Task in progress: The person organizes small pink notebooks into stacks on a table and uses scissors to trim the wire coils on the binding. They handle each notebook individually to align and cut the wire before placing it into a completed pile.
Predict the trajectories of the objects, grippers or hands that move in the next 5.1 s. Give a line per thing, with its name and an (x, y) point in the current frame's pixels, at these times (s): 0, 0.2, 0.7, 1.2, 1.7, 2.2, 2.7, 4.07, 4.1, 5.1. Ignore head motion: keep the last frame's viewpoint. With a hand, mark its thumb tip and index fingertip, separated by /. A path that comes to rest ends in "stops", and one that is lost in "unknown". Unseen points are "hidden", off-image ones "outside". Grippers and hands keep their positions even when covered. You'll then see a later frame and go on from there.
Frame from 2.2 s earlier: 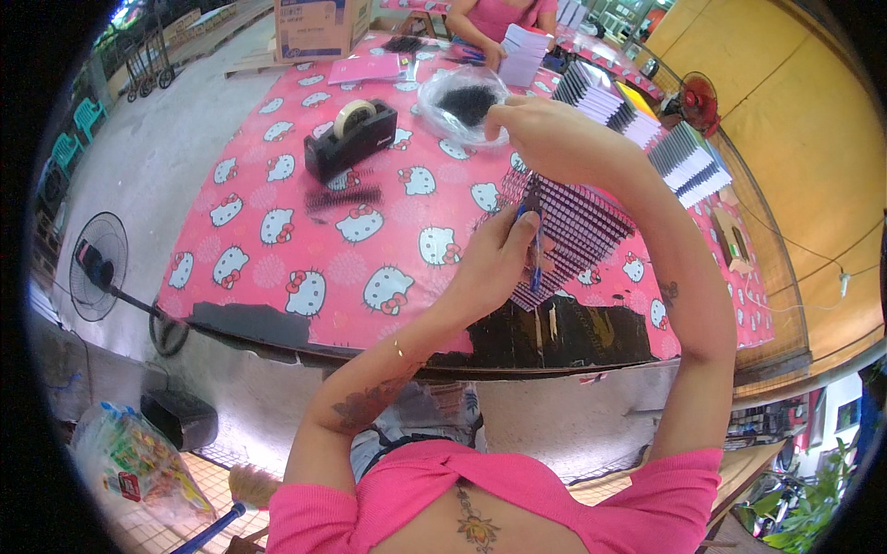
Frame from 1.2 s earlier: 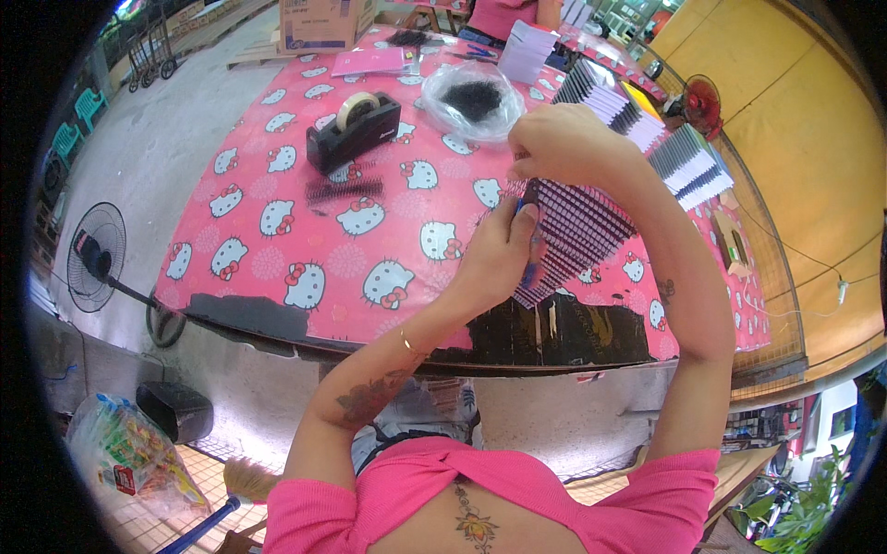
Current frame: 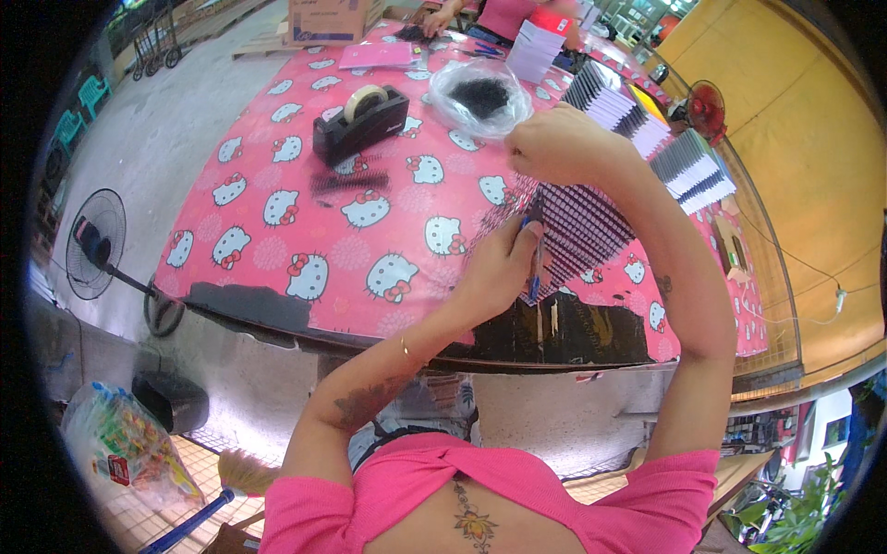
blue-handled wire cutters: (532, 226) (527, 216) (526, 229) (523, 235) (526, 244) (518, 241) (517, 250) (507, 250) (506, 250) (503, 258)
left hand: (533, 223)/(537, 242) (529, 215)/(533, 235) (529, 228)/(532, 247) (526, 236)/(528, 254) (529, 244)/(534, 256) (525, 242)/(526, 262) (521, 251)/(522, 265) (510, 248)/(514, 265) (510, 247)/(514, 263) (508, 258)/(509, 270)
right hand: (516, 164)/(529, 158) (518, 174)/(531, 166) (511, 182)/(530, 170) (512, 186)/(518, 169) (515, 182)/(519, 172) (516, 192)/(522, 188) (506, 197)/(505, 190) (496, 201)/(499, 196) (497, 201)/(500, 196) (496, 208)/(493, 201)

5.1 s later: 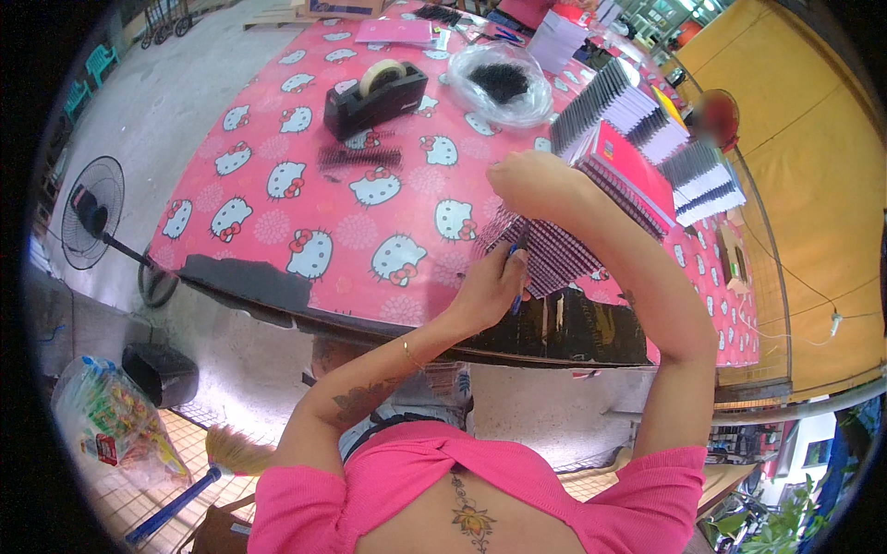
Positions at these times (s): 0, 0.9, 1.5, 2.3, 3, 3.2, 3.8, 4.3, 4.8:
blue-handled wire cutters: (518, 249) (511, 244) (505, 254) (501, 247) (501, 251) (503, 251) (495, 255) stops
left hand: (524, 250)/(523, 261) (518, 245)/(520, 252) (513, 252)/(514, 264) (510, 246)/(510, 257) (507, 255)/(507, 264) (511, 252)/(511, 261) (503, 255)/(504, 266) stops
right hand: (515, 197)/(513, 190) (515, 204)/(512, 199) (508, 204)/(505, 199) (503, 206)/(498, 200) (490, 202)/(484, 198) (501, 217)/(495, 211) (491, 214)/(485, 210) stops

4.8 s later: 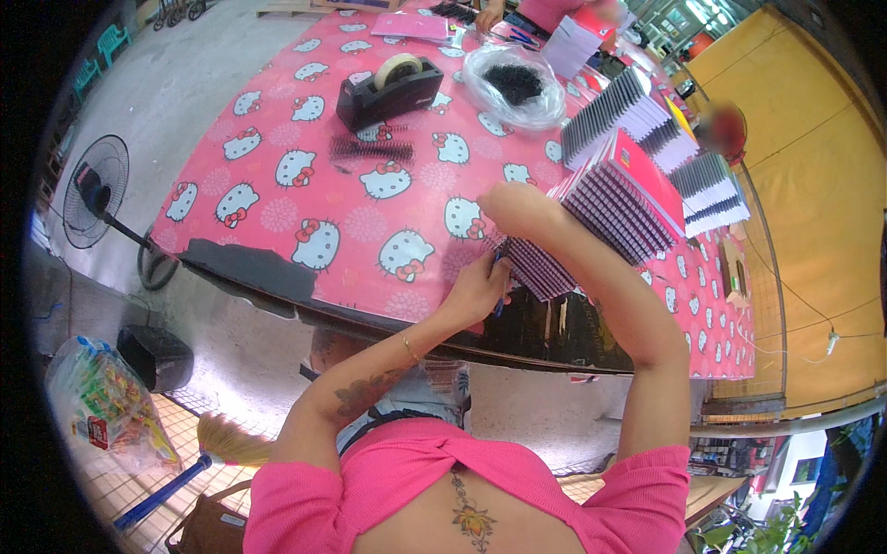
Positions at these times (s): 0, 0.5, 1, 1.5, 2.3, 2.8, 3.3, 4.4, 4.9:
right hand: (497, 213)/(494, 210) (493, 213)/(491, 208) (493, 217)/(490, 214) (491, 218)/(490, 215) (488, 223)/(487, 219) (484, 224)/(482, 219) (477, 221)/(474, 211) (480, 228)/(478, 226) (481, 231)/(478, 227)

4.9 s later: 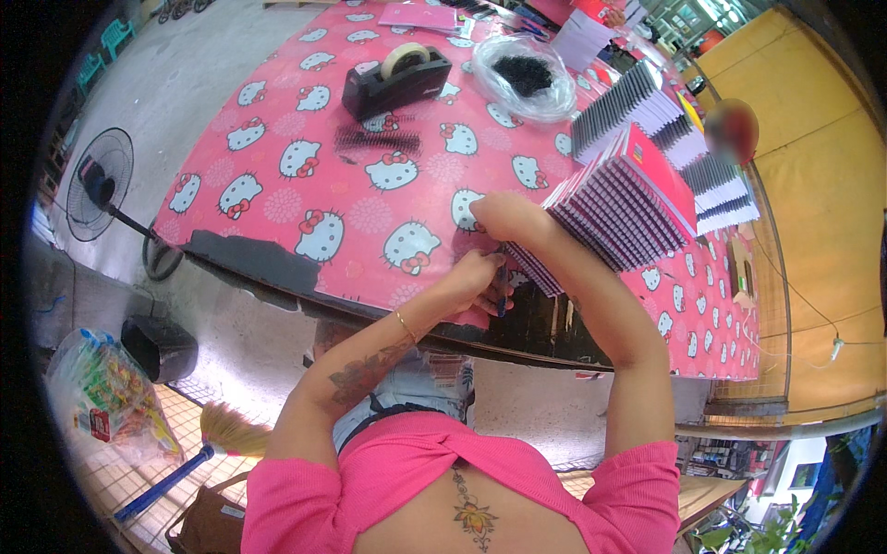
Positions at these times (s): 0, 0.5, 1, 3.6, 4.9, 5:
blue-handled wire cutters: (499, 265) (495, 263) (500, 262) (388, 166) (573, 213) (574, 214)
left hand: (502, 255)/(508, 275) (503, 252)/(507, 271) (503, 254)/(508, 269) (395, 163)/(396, 160) (559, 207)/(575, 208) (561, 209)/(576, 209)
right hand: (488, 224)/(486, 219) (487, 225)/(484, 219) (488, 225)/(486, 221) (796, 471)/(839, 449) (615, 199)/(607, 153) (616, 200)/(608, 153)

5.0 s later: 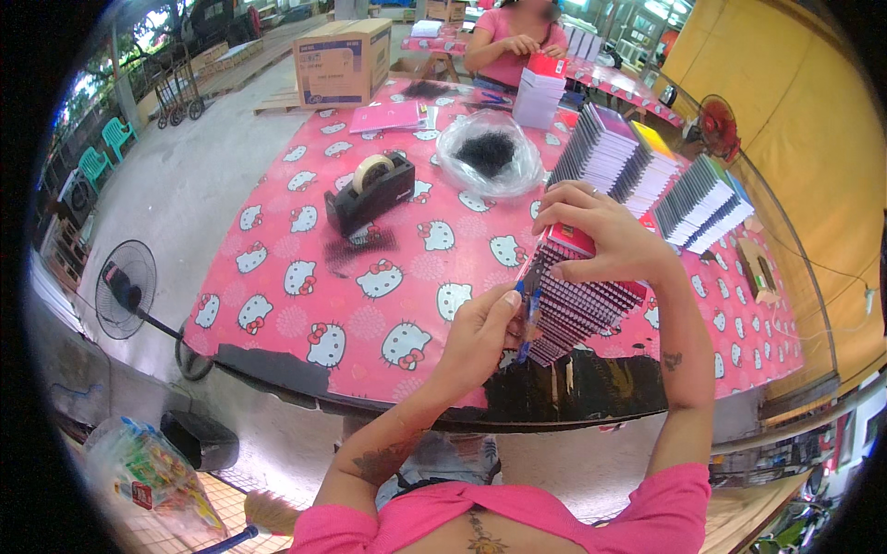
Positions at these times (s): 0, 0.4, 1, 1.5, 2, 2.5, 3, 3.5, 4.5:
blue-handled wire cutters: (528, 294) (519, 294) (518, 288) (522, 296) (518, 289) (514, 297) (514, 300) (517, 306) (515, 317)
left hand: (511, 294)/(533, 287) (504, 298)/(515, 283) (510, 298)/(517, 287) (506, 298)/(526, 295) (514, 299)/(508, 268) (505, 304)/(512, 290) (503, 305)/(517, 301) (501, 311)/(520, 312) (499, 318)/(517, 315)

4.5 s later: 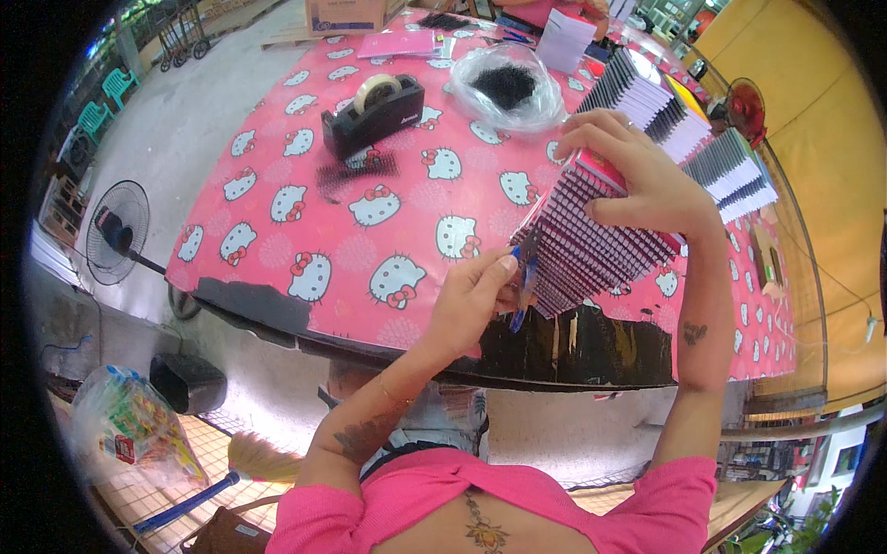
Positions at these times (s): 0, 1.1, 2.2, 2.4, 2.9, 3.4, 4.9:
blue-handled wire cutters: (525, 258) (516, 260) (514, 259) (510, 264) (504, 266) (497, 264) (495, 279)
left hand: (507, 257)/(527, 257) (509, 260)/(511, 239) (509, 267)/(507, 244) (499, 262)/(515, 261) (494, 260)/(501, 260) (492, 267)/(491, 260) (485, 272)/(495, 291)

